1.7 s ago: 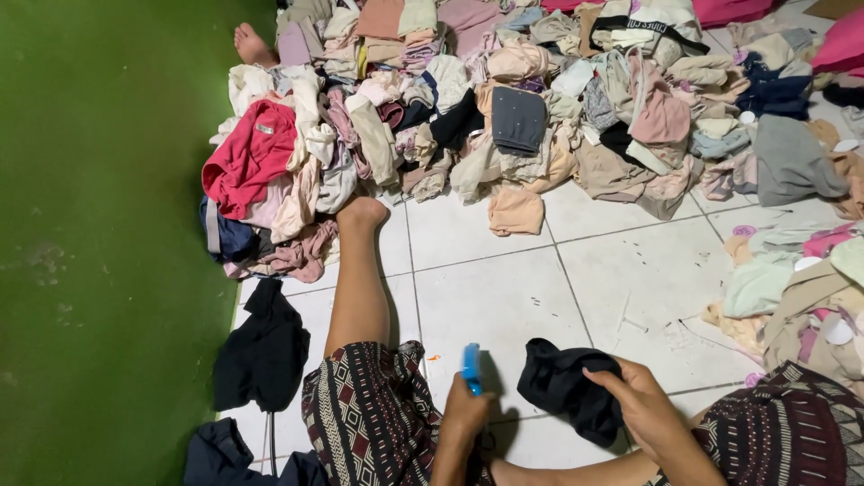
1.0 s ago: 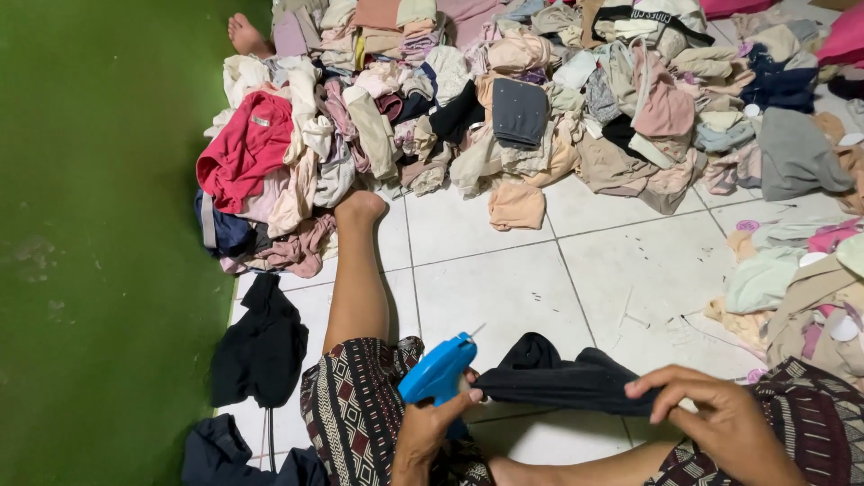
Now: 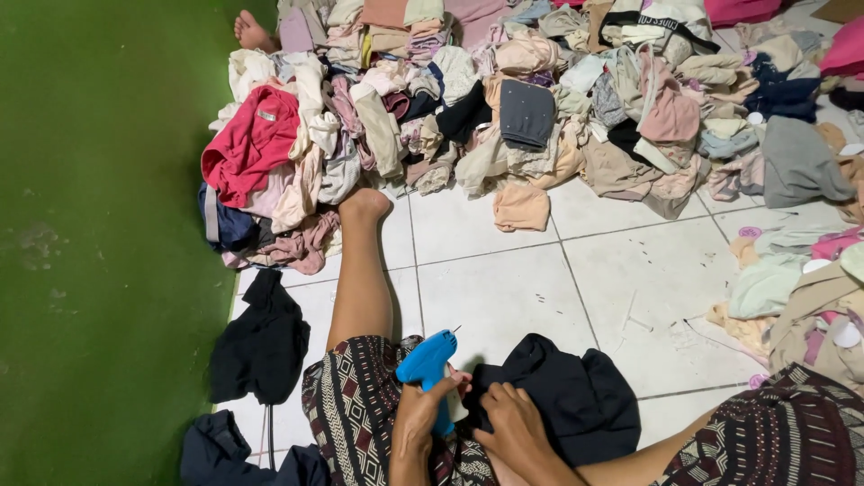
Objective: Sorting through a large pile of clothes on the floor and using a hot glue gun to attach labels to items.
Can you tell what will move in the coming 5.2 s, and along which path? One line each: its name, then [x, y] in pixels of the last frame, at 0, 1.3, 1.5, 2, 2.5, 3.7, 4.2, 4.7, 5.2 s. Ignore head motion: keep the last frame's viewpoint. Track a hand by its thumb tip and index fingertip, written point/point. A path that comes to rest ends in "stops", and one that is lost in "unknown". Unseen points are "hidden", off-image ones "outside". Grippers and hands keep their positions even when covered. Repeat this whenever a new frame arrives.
blue tagging gun: [429, 367] [515, 402] [516, 404] [524, 405] [539, 403] [532, 402] [532, 401] [528, 399] [525, 400]
left hand: [461, 377]/[459, 370] [531, 432]/[534, 409] [531, 435]/[532, 413] [532, 436]/[532, 415] [525, 426]/[529, 424] [534, 422]/[527, 420] [529, 420]/[528, 417] [529, 416]/[523, 417] [529, 427]/[531, 419]
right hand: [483, 430]/[485, 409] [582, 382]/[571, 374] [578, 384]/[572, 377] [571, 387]/[569, 382] [574, 383]/[576, 381] [564, 376]/[568, 374] [561, 376]/[565, 373] [562, 372]/[566, 372] [557, 377]/[558, 381]

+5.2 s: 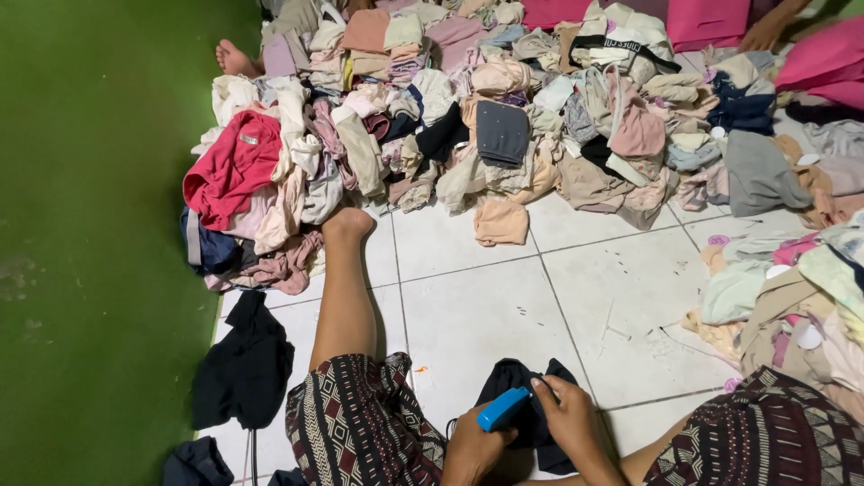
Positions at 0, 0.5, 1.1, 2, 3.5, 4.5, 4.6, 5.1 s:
blue tagging gun: [502, 409] [499, 416] [458, 399] [462, 377] [479, 396] [501, 420] stops
left hand: [507, 435]/[508, 428] [510, 433]/[504, 435] [490, 420]/[479, 400] [496, 394]/[489, 377] [504, 426]/[503, 395] [509, 453]/[510, 440] [505, 453]/[508, 441] [512, 452]/[512, 435]
right hand: [533, 384]/[535, 388] [536, 381]/[534, 385] [562, 376]/[557, 376] [553, 396]/[549, 395] [552, 393]/[545, 388] [552, 387]/[551, 385] [551, 387]/[550, 385] [555, 384]/[556, 381]

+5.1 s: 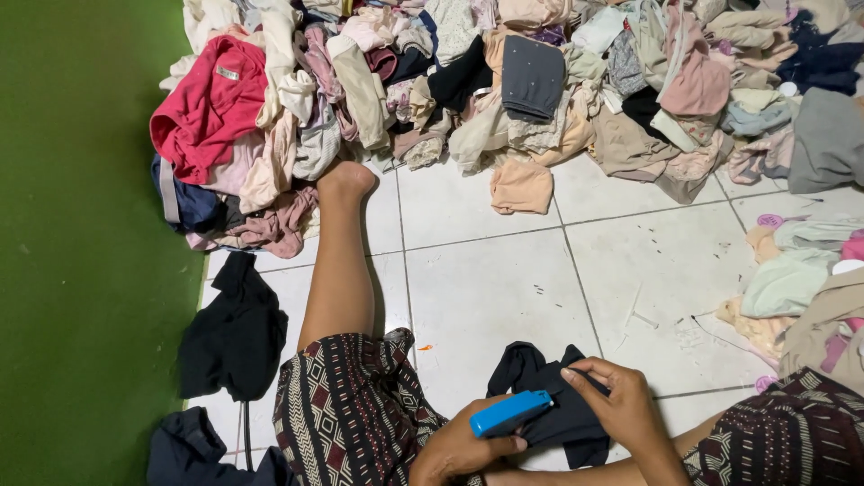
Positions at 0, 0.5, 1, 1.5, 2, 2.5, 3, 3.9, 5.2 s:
blue tagging gun: [509, 414] [507, 428] [487, 398] [476, 380] [477, 401] [485, 394] [493, 397] [495, 394] [514, 405]
left hand: [518, 449]/[519, 430] [517, 469]/[517, 451] [509, 435]/[512, 408] [511, 412]/[511, 374] [507, 438]/[509, 401] [513, 429]/[516, 393] [513, 437]/[521, 402] [519, 429]/[522, 392] [531, 443]/[540, 406]
right hand: [567, 379]/[569, 374] [566, 384]/[565, 383] [559, 405]/[554, 402] [571, 381]/[559, 368] [598, 371]/[590, 367] [560, 415]/[538, 369] [561, 392]/[558, 391] [561, 404]/[541, 390] [573, 375]/[570, 365]

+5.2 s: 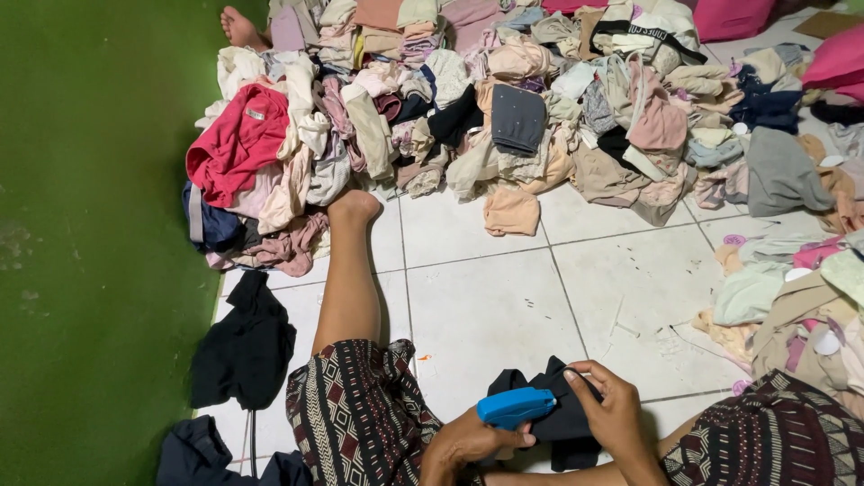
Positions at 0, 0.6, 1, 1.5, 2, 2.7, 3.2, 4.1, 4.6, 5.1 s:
blue tagging gun: [514, 408] [530, 405] [535, 403] [524, 406] [532, 405] [522, 400] [523, 399] [524, 405] [524, 404] [508, 385]
left hand: [530, 442]/[538, 409] [536, 428]/[528, 424] [526, 418]/[527, 424] [524, 428]/[520, 426] [550, 425]/[542, 423] [543, 420]/[539, 405] [544, 419]/[541, 410] [550, 417]/[548, 418] [548, 407]/[548, 414] [545, 402]/[528, 361]
right hand: [569, 379]/[566, 370] [558, 384]/[558, 372] [562, 377]/[563, 378] [553, 379]/[552, 378] [554, 371]/[548, 373] [558, 370]/[552, 377] [557, 373]/[553, 382] [570, 373]/[569, 369] [586, 369]/[578, 366] [571, 385]/[557, 384]

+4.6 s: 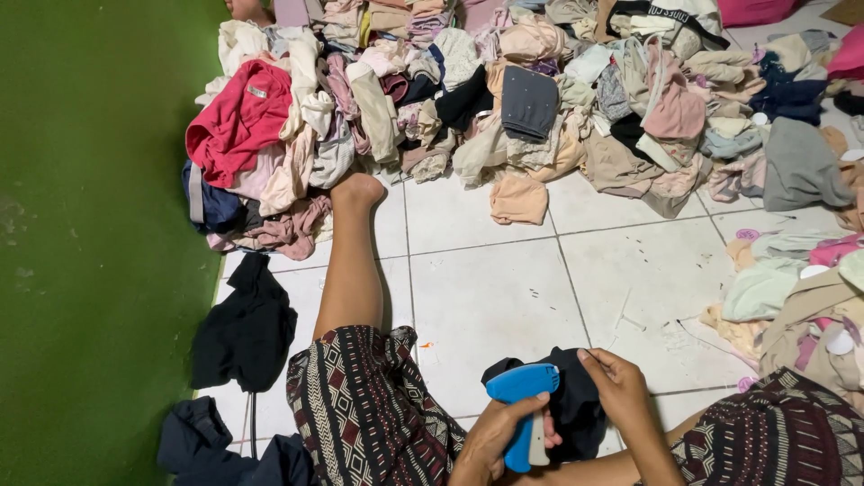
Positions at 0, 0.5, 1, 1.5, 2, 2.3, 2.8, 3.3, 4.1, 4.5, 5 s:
blue tagging gun: [521, 390] [505, 371] [502, 370] [508, 382] [515, 421] [514, 421] [517, 420] [540, 407] [530, 396] [528, 396] [510, 391]
left hand: [545, 394]/[545, 401] [542, 388]/[527, 348] [538, 391]/[525, 352] [537, 407]/[533, 369] [531, 458]/[534, 434] [531, 455]/[536, 430] [534, 454]/[544, 420] [536, 426]/[537, 410] [553, 410]/[543, 407] [549, 410]/[543, 402] [537, 400]/[532, 395]
right hand: [585, 358]/[577, 355] [569, 373]/[554, 372] [562, 386]/[549, 381] [571, 378]/[561, 370] [582, 384]/[571, 377] [581, 385]/[574, 379] [577, 387]/[570, 383] [570, 380]/[570, 370] [573, 384]/[568, 365] [570, 387]/[568, 369] [579, 385]/[572, 372]

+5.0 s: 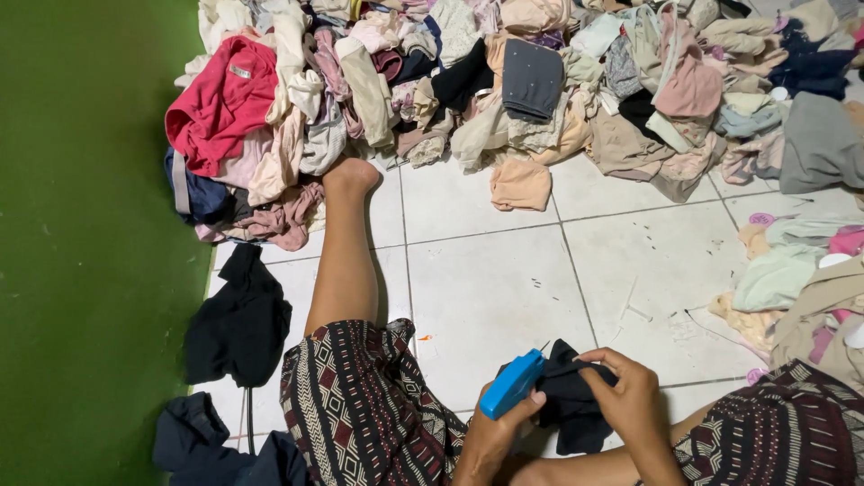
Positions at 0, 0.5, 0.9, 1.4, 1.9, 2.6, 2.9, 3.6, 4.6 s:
blue tagging gun: [512, 385] [494, 380] [502, 389] [511, 407] [519, 412] [521, 410] [527, 410] [527, 393] [524, 388]
left hand: [539, 394]/[534, 389] [524, 391]/[524, 374] [532, 407]/[530, 384] [534, 440]/[539, 413] [536, 443]/[546, 426] [540, 442]/[543, 427] [547, 439]/[543, 429] [549, 412]/[541, 402] [549, 404]/[544, 406]
right hand: [583, 378]/[576, 364] [575, 382]/[571, 393] [586, 368]/[573, 364] [591, 369]/[584, 363] [585, 376]/[581, 366] [584, 378]/[581, 368] [575, 379]/[573, 369] [567, 376]/[569, 365] [565, 377]/[564, 370]

